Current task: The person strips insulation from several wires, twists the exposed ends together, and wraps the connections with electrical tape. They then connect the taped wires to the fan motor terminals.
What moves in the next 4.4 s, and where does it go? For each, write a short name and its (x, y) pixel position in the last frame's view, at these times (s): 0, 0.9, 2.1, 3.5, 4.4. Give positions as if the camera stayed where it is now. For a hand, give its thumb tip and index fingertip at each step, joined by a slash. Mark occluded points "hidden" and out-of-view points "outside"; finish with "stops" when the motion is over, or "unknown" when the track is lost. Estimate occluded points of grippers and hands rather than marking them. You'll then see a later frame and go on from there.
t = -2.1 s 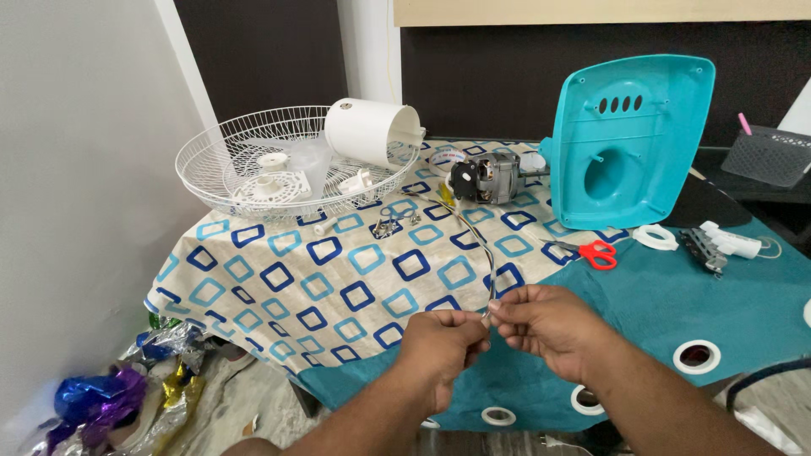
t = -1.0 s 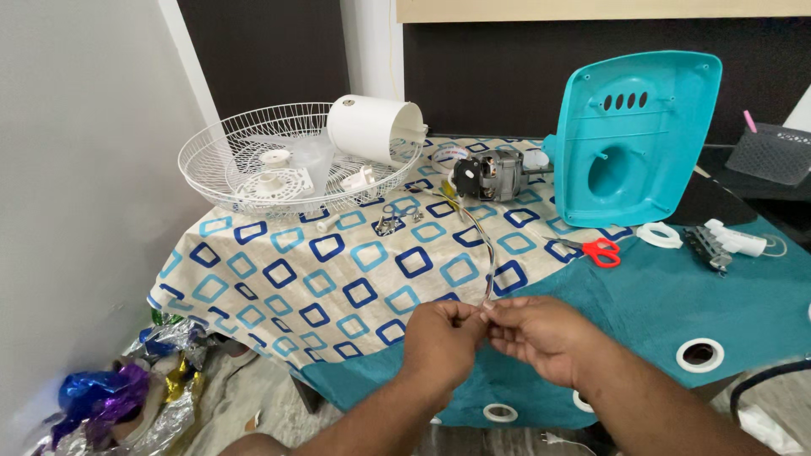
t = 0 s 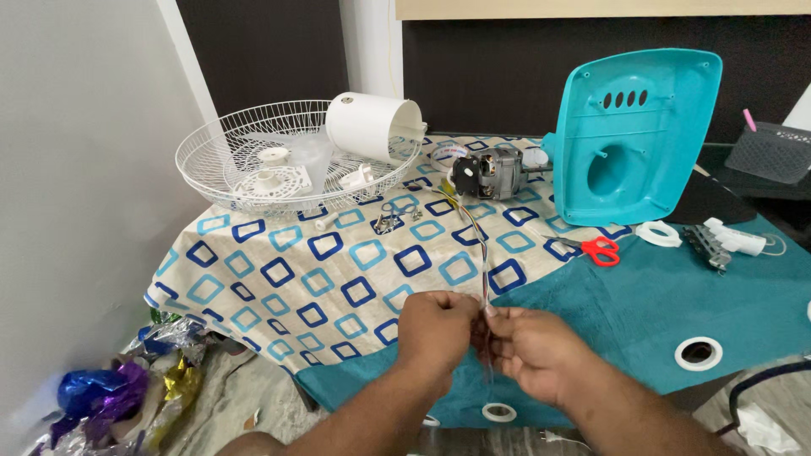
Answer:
right hand: (491, 311)/(477, 317) (497, 313)/(484, 315) (491, 309)/(490, 311) (494, 312)/(494, 312) (493, 311)/(490, 320)

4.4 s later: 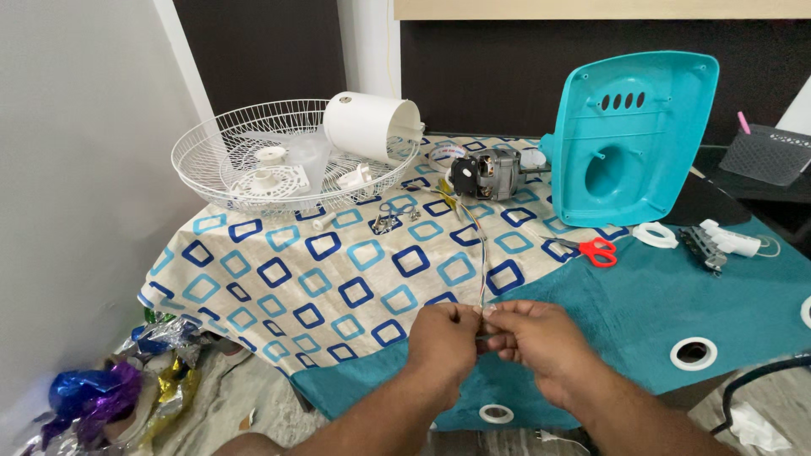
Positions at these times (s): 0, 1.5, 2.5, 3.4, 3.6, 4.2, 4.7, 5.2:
multicolored wire bundle: (483, 293) (483, 289) (482, 287) (485, 285) (484, 282) (500, 284) stops
left hand: (477, 309)/(489, 326) (482, 303)/(484, 318) (472, 288)/(479, 296) (472, 302)/(472, 313) (472, 300)/(469, 304) (487, 301)/(478, 310) (489, 305)/(493, 319) (493, 308)/(486, 323)
right hand: (492, 313)/(489, 322) (492, 294)/(480, 302) (490, 285)/(466, 269) (485, 294)/(486, 305) (486, 292)/(480, 300) (494, 293)/(495, 298) (497, 297)/(496, 305) (497, 296)/(500, 309)

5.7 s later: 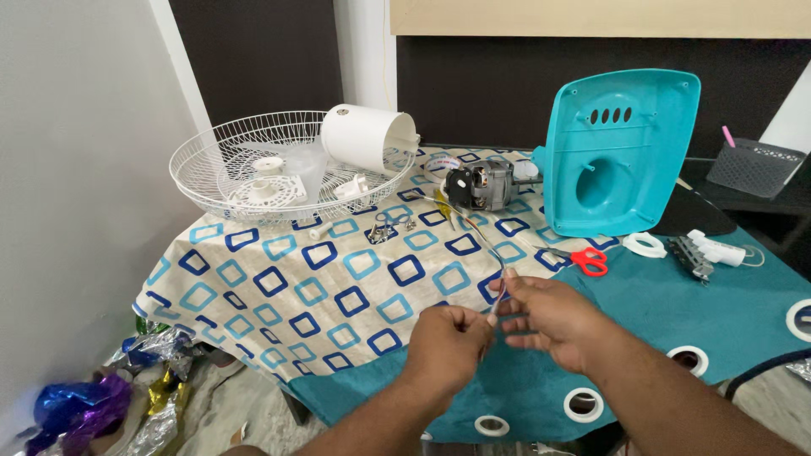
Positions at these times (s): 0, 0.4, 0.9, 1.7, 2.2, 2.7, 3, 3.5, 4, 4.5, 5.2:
multicolored wire bundle: (501, 295) (481, 315) (478, 321) (497, 316) (505, 315) (462, 258) (465, 258) (523, 336) (511, 315) (453, 252) (508, 306)
left hand: (493, 315)/(492, 340) (460, 283)/(473, 305) (475, 307)/(486, 317) (469, 267)/(476, 272) (462, 264)/(468, 277) (463, 257)/(469, 278) (465, 259)/(472, 269) (464, 265)/(466, 267) (464, 262)/(472, 265) (462, 252)/(470, 269) (465, 263)/(467, 273)
right hand: (508, 275)/(493, 295) (481, 330)/(482, 346) (498, 280)/(482, 301) (480, 274)/(475, 287) (471, 281)/(468, 270) (475, 272)/(476, 262) (475, 265)/(476, 264) (473, 266)/(470, 276) (475, 266)/(467, 278) (472, 266)/(473, 256) (477, 272)/(471, 281)

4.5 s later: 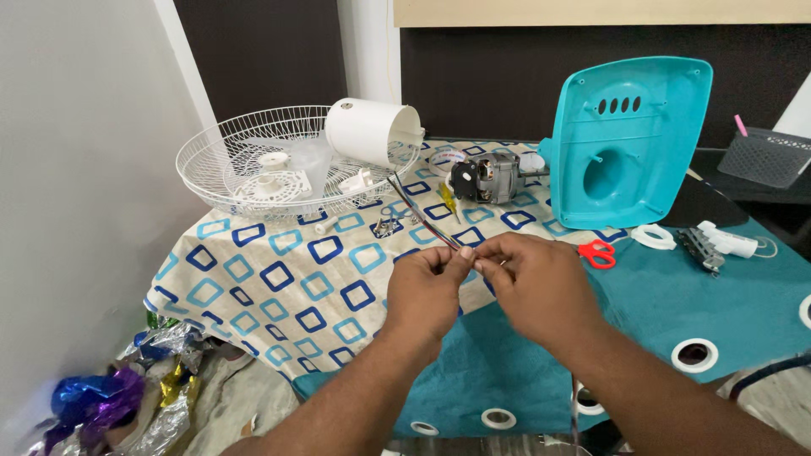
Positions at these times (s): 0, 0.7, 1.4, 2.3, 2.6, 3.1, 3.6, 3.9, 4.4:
multicolored wire bundle: (459, 250) (515, 304) (522, 309) (519, 313) (523, 312) (525, 315) (529, 318) (536, 325) (515, 320)
left hand: (468, 250)/(475, 266) (471, 260)/(473, 270) (479, 255)/(490, 267) (473, 260)/(482, 268) (475, 258)/(495, 273) (486, 263)/(496, 270) (477, 262)/(498, 277) (492, 268)/(493, 284) (487, 270)/(491, 287)
right hand: (478, 263)/(479, 254) (483, 270)/(477, 278) (492, 269)/(486, 281) (485, 272)/(487, 291) (496, 269)/(497, 287) (495, 269)/(495, 290) (500, 280)/(494, 294) (498, 284)/(489, 292) (493, 293)/(485, 301)

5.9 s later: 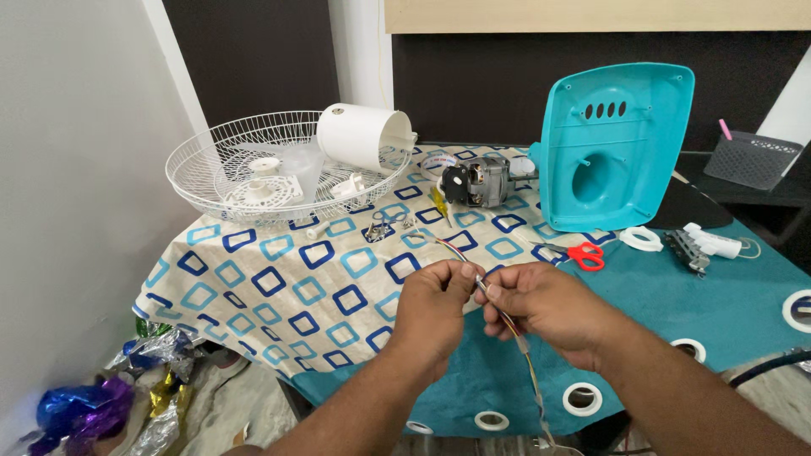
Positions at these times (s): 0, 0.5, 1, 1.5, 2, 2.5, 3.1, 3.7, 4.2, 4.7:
multicolored wire bundle: (509, 322) (513, 321) (510, 322) (491, 320) (504, 318) (486, 294) (512, 313) (522, 318) (521, 320) (513, 312)
left hand: (471, 265)/(486, 280) (466, 262)/(490, 283) (477, 268)/(485, 290) (443, 246)/(458, 263) (437, 243)/(447, 267) (434, 245)/(446, 270) (432, 246)/(448, 263) (442, 249)/(460, 254) (440, 249)/(457, 259) (463, 267)/(475, 261)
right hand: (488, 287)/(480, 304) (487, 284)/(481, 303) (484, 290)/(479, 307) (490, 302)/(477, 319) (497, 290)/(475, 312) (487, 300)/(488, 310) (505, 276)/(490, 302) (504, 290)/(502, 308) (502, 291)/(501, 309) (511, 284)/(498, 300)

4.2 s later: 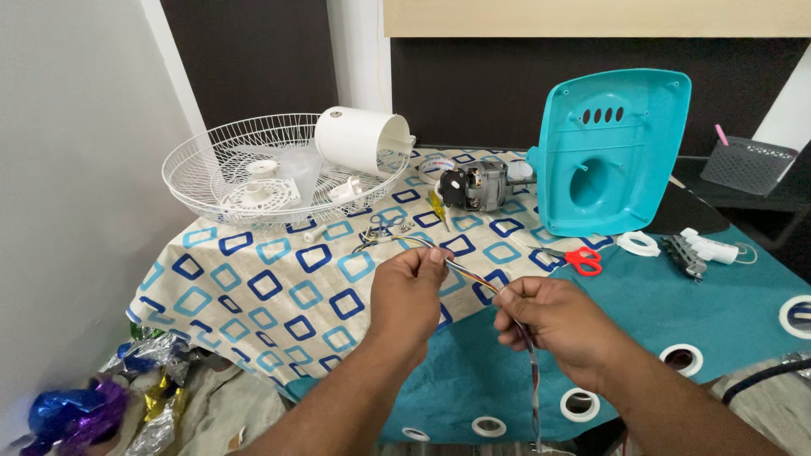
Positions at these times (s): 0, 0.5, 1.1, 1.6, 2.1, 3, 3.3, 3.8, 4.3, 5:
multicolored wire bundle: (520, 323) (512, 315) (524, 304) (506, 299) (512, 301) (539, 297) (541, 291) (548, 287) (501, 287) (485, 299)
left hand: (439, 252)/(456, 262) (462, 270)/(474, 264) (525, 335)/(524, 338) (504, 307)/(505, 331) (506, 312)/(520, 320) (488, 365)/(487, 374) (473, 372)/(469, 382) (475, 351)/(460, 350) (462, 217)/(478, 235) (479, 238)/(489, 250)
right hand: (501, 294)/(500, 312) (510, 287)/(497, 303) (535, 258)/(516, 263) (514, 274)/(493, 283) (522, 274)/(508, 280) (574, 238)/(541, 252) (569, 240)/(541, 248) (551, 249)/(531, 250) (502, 301)/(485, 309) (499, 289)/(481, 288)

